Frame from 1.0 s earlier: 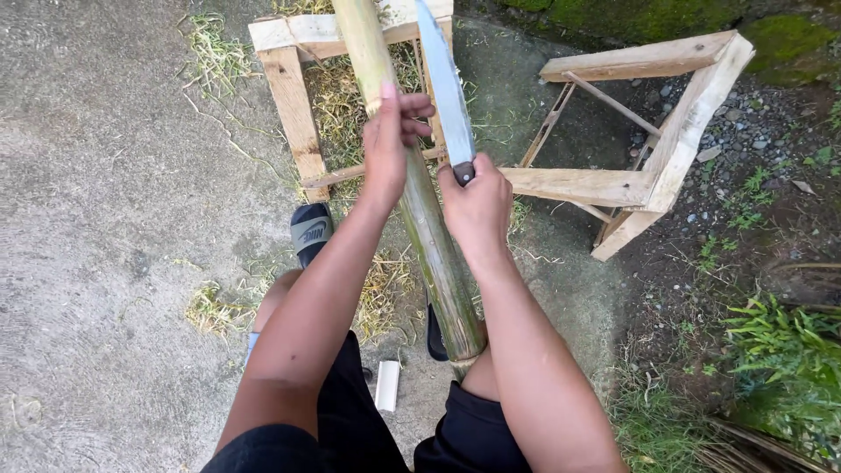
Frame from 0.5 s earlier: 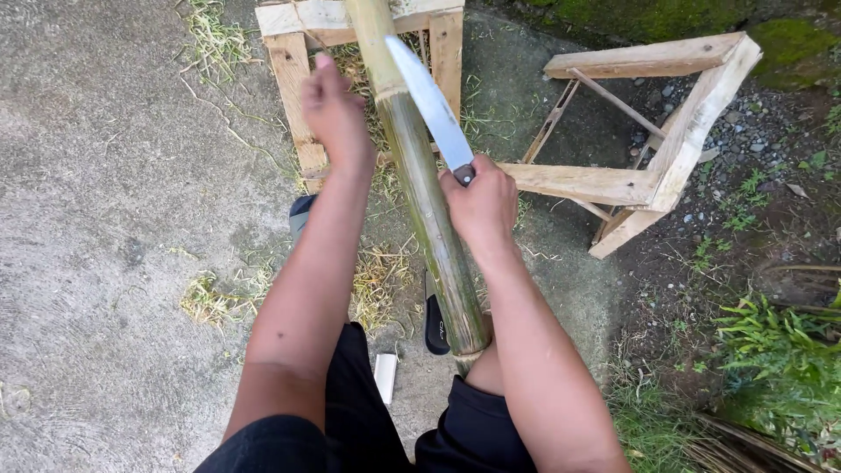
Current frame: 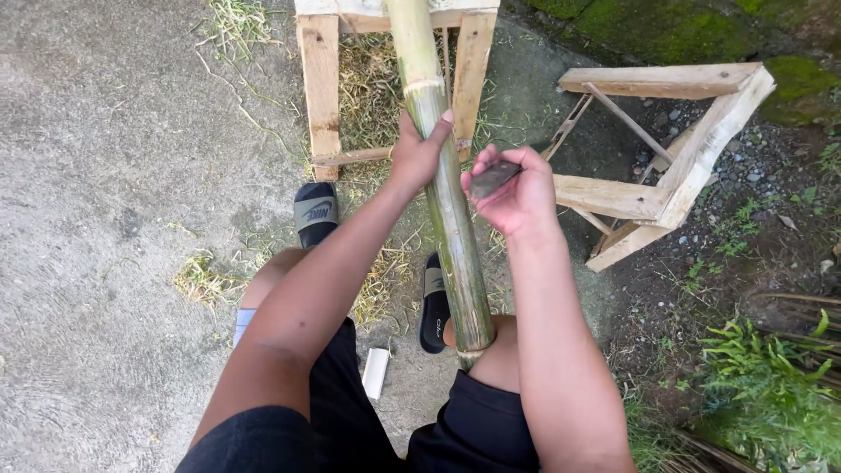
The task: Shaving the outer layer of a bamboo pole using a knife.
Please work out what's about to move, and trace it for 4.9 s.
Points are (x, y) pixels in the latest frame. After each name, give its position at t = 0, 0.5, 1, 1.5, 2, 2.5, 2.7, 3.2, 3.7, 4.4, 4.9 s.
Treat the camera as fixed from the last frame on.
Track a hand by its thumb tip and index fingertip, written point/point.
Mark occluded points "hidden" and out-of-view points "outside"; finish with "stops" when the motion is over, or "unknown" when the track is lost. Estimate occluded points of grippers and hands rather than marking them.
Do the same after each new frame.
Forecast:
green bamboo pole: (443, 187) (436, 180) (438, 199) (437, 189) (423, 188) (442, 192) (445, 199) (439, 198) (428, 200) (431, 198) (435, 210)
large knife with brown handle: (497, 176) (528, 157) (554, 160) (482, 132) (472, 104) (476, 103) (477, 107) (454, 119) (466, 116) (474, 116) (472, 128)
left hand: (446, 111)/(424, 106) (448, 127)/(446, 128) (455, 140)/(421, 142) (446, 173)/(419, 163) (366, 89)/(419, 95) (389, 83)/(433, 107) (390, 83)/(430, 103) (381, 58)/(433, 91) (375, 72)/(433, 100) (375, 76)/(425, 97) (382, 71)/(422, 99)
right hand: (507, 150)/(496, 149) (521, 161)/(514, 163) (526, 189)/(517, 193) (469, 154)/(485, 185) (442, 118)/(505, 119) (449, 127)/(514, 114) (447, 129)/(513, 124) (433, 125)/(488, 144) (439, 128)/(495, 150) (452, 129)/(509, 139) (449, 131)/(497, 149)

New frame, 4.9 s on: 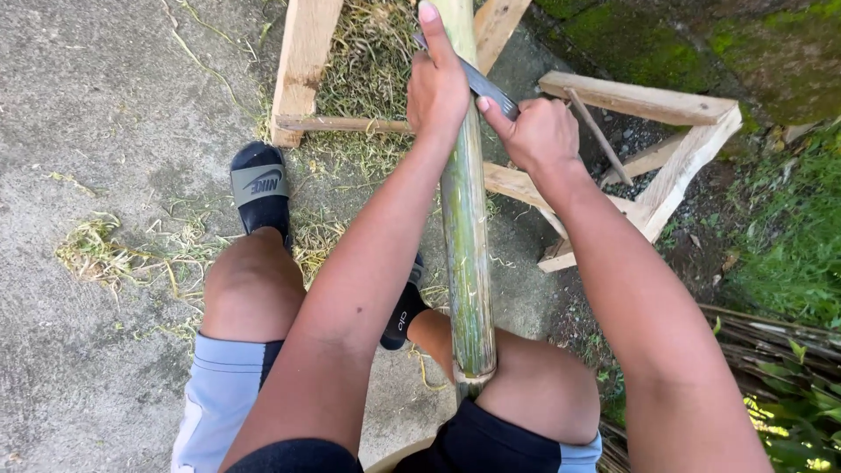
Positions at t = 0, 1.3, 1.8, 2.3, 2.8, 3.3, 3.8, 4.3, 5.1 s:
green bamboo pole: (464, 194) (472, 185) (474, 198) (474, 186) (476, 183) (482, 188) (484, 181) stops
large knife with brown handle: (499, 102) (535, 86) (521, 110) (523, 94) (540, 80) (550, 85) (533, 72) (562, 130) (552, 97)
left hand: (421, 11)/(441, 56) (411, 25)/(456, 71) (421, 22)/(465, 73) (408, 25)/(454, 48) (406, 32)/(457, 49) (413, 26)/(467, 69) outside/(461, 38) (511, 88)/(495, 73) (470, 57)/(480, 61)
right hand: (478, 103)/(518, 130) (497, 104)/(567, 105) (491, 115)/(554, 143) (496, 98)/(552, 123) (503, 90)/(571, 102) (509, 102)/(590, 104) (497, 90)/(567, 109) (573, 128)/(565, 192) (521, 111)/(587, 115)

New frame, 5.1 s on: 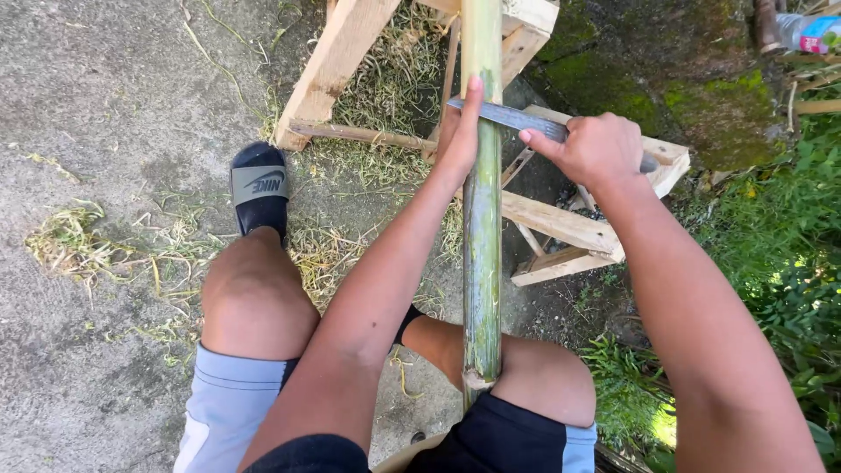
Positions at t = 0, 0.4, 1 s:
large knife with brown handle: (548, 130) (550, 127) (517, 122)
left hand: (482, 86)/(480, 90) (465, 61)/(472, 104) (466, 38)/(466, 91)
right hand: (521, 139)/(575, 150) (520, 139)/(573, 150) (501, 131)/(536, 166)

